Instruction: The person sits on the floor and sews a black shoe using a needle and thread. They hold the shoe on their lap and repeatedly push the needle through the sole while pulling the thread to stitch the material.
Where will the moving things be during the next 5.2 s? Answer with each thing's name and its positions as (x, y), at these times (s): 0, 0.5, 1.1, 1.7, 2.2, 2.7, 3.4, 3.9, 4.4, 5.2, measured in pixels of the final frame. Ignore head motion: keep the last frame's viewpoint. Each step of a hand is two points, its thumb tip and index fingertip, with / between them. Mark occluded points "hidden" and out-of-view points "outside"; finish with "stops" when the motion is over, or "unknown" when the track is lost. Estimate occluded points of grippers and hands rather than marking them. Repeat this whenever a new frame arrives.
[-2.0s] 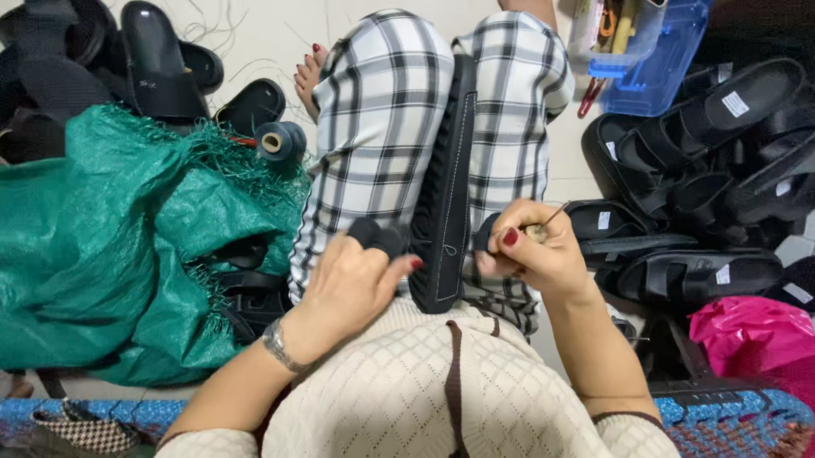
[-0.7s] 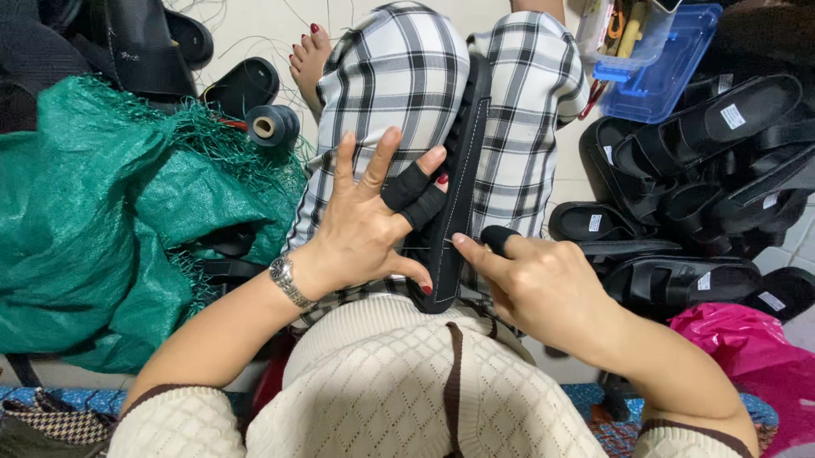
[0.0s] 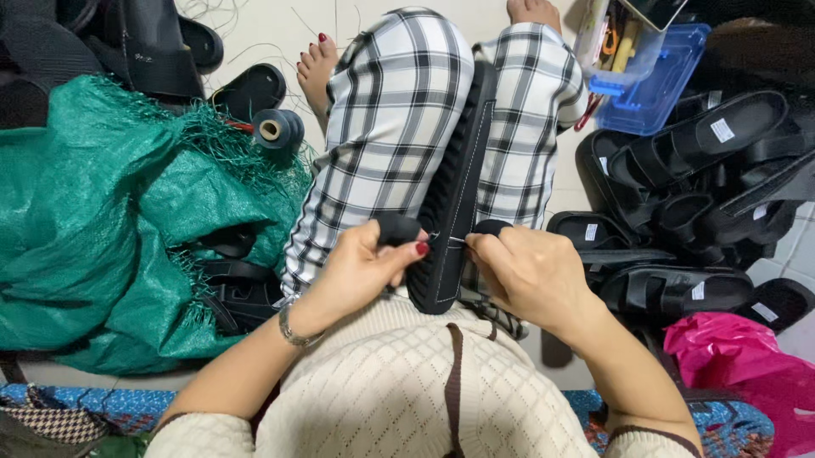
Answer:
black sandal with white stitching: (458, 188) (458, 188) (460, 189) (454, 188) (454, 188) (454, 188) (454, 188) (443, 198) (446, 196) (456, 191)
sewing awl with brass handle: (474, 243) (532, 274) (522, 299) (563, 242) (494, 262) (510, 269) (519, 202) (459, 202) (557, 255) (495, 254)
thin sewing thread: (432, 237) (442, 243) (457, 247) (468, 236) (455, 238) (458, 247) (429, 241) (441, 243) (454, 245) (437, 247)
left hand: (421, 247)/(421, 229) (419, 277)/(389, 205) (438, 271)/(431, 215) (404, 237)/(404, 217) (394, 243)/(402, 228) (406, 288)/(366, 282) (324, 308)/(320, 304) unknown
right hand: (479, 253)/(478, 246) (492, 286)/(497, 242) (508, 303)/(510, 298) (524, 231)/(532, 232) (502, 250)/(497, 234) (489, 265)/(489, 247) (476, 188)/(503, 154) (434, 190)/(475, 116) (549, 253)/(533, 219) (500, 281)/(462, 235)

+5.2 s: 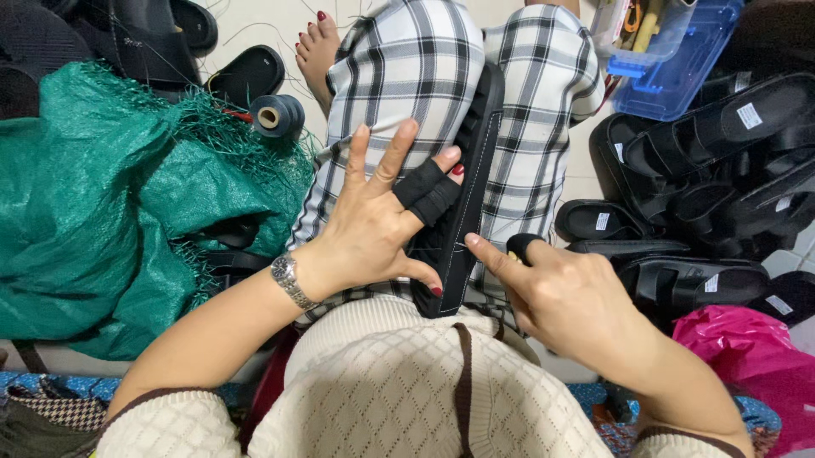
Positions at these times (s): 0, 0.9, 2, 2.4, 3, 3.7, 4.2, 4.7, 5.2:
sewing awl with brass handle: (507, 258) (476, 250) (549, 282) (537, 293) (683, 272) (542, 206) (515, 248) (517, 246) (486, 247)
thin sewing thread: (446, 252) (439, 242) (479, 266) (475, 246) (464, 244) (449, 256) (440, 243) stops
left hand: (440, 296)/(460, 174) (428, 267)/(434, 248) (470, 297)/(457, 212) (446, 275)/(442, 230) (291, 205)/(269, 208) (419, 291)/(387, 304) (404, 251)/(389, 134) (442, 285)/(465, 171) (437, 285)/(429, 210)
right hand: (511, 287)/(472, 238) (487, 264)/(486, 260) (511, 305)/(508, 303) (542, 274)/(546, 269) (661, 238)/(671, 198) (512, 180)/(511, 190) (513, 259)/(480, 233) (520, 274)/(478, 233) (483, 259)/(479, 234)

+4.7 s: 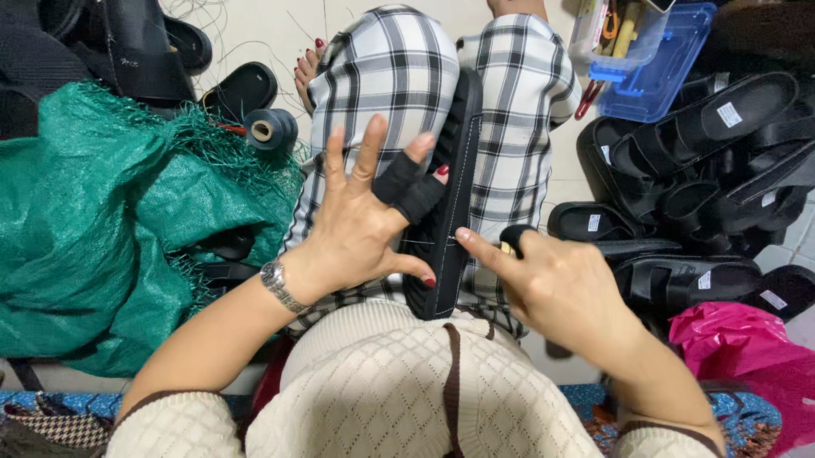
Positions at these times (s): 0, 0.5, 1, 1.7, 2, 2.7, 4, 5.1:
sewing awl with brass handle: (502, 247) (470, 248) (464, 242) (554, 274) (485, 266) (527, 274) (500, 235) (468, 235)
thin sewing thread: (425, 243) (423, 246) (427, 235) (457, 248) (449, 239) (451, 244) (435, 239) (433, 228)
left hand: (431, 288)/(446, 176) (425, 288)/(414, 214) (444, 275)/(423, 250) (426, 278)/(408, 210) (405, 252)/(398, 221) (393, 303)/(379, 299) (433, 283)/(444, 168) (422, 252)/(427, 232)
right hand: (506, 274)/(463, 236) (468, 260)/(463, 236) (478, 257)/(467, 244) (504, 298)/(498, 303) (499, 250)/(479, 233) (492, 270)/(486, 269) (500, 250)/(464, 226) (473, 244)/(477, 238)

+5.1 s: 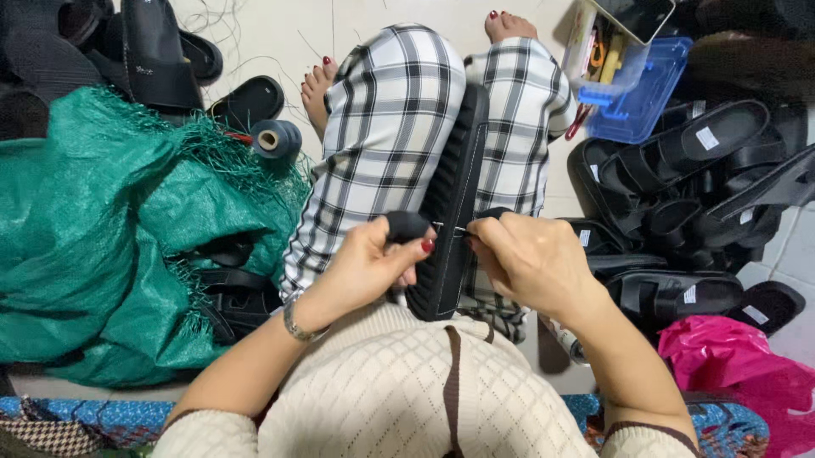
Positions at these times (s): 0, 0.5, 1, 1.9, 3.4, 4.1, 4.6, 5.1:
sewing awl with brass handle: (471, 232) (542, 270) (530, 257) (573, 249) (505, 227) (496, 229) (476, 228) (471, 222)
thin sewing thread: (437, 226) (457, 230) (460, 230) (458, 225) (440, 224) (514, 150) (439, 246) (432, 227)
left hand: (426, 248)/(431, 231) (381, 239)/(360, 200) (395, 246)/(379, 201) (308, 199)/(296, 196) (378, 221)/(361, 131) (450, 269)/(454, 162) (417, 282)/(430, 263) (408, 224)/(380, 221)
right hand: (476, 240)/(480, 233) (556, 293)/(533, 253) (527, 251)/(514, 234) (553, 218)/(553, 215) (507, 242)/(474, 216) (495, 252)/(466, 214) (483, 251)/(490, 233) (485, 237)/(487, 236)

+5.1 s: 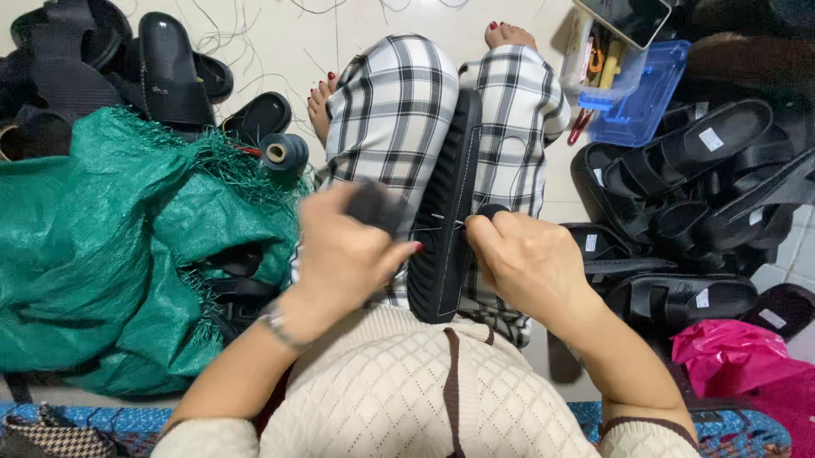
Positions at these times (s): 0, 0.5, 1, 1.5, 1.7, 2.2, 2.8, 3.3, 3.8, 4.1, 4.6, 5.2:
sewing awl with brass handle: (469, 224) (473, 234) (556, 264) (521, 265) (491, 244) (560, 244) (534, 180) (509, 225) (513, 228) (488, 223) (476, 218) (586, 257)
thin sewing thread: (430, 229) (437, 227) (459, 223) (461, 224) (467, 219) (462, 224) (453, 226) (442, 220) (496, 183) (496, 183) (438, 211) (468, 220)
left hand: (407, 226)/(380, 224) (430, 246)/(428, 229) (433, 253)/(412, 200) (449, 259)/(433, 191) (430, 232)/(428, 206) (389, 220)/(376, 199) (418, 281)/(386, 293) (405, 227)/(381, 116) (453, 260)/(460, 156) (450, 258)/(455, 151) (428, 230)/(429, 213) (427, 254)/(387, 178)
right hand: (482, 238)/(485, 237) (482, 243)/(478, 236) (524, 270)/(530, 220) (513, 264)/(504, 256) (502, 230)/(486, 210) (571, 224)/(563, 188) (501, 165)/(502, 172) (508, 241)/(475, 212) (519, 254)/(475, 212) (487, 245)/(462, 210) (487, 232)/(486, 229) (536, 269)/(545, 227)

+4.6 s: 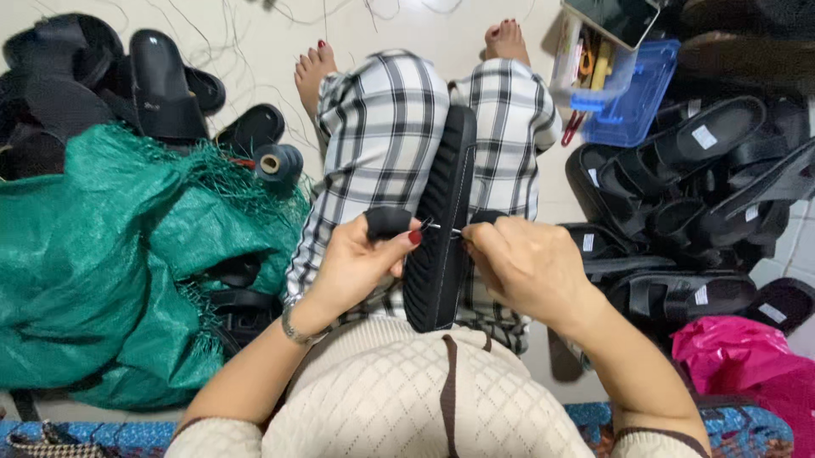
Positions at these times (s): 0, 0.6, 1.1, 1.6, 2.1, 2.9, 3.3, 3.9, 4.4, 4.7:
sewing awl with brass handle: (467, 233) (577, 270) (512, 276) (808, 235) (545, 261) (503, 232) (508, 230) (483, 232) (474, 221) (564, 284)
thin sewing thread: (429, 225) (459, 235) (464, 234) (463, 233) (455, 237) (430, 229) (436, 228) (439, 229) (439, 222) (460, 225)
left hand: (420, 246)/(421, 228) (419, 270)/(377, 196) (447, 280)/(428, 203) (272, 192)/(234, 172) (411, 300)/(416, 301) (329, 192)/(302, 124) (445, 274)/(451, 164) (437, 266)/(427, 195) (444, 254)/(434, 232) (449, 261)/(418, 196)
right hand: (478, 246)/(478, 244) (528, 282)/(535, 241) (512, 280)/(495, 261) (775, 202)/(770, 208) (500, 254)/(491, 258) (500, 247)/(474, 220) (505, 250)/(470, 218) (488, 239)/(472, 215) (492, 230)/(479, 222) (550, 283)/(524, 238)

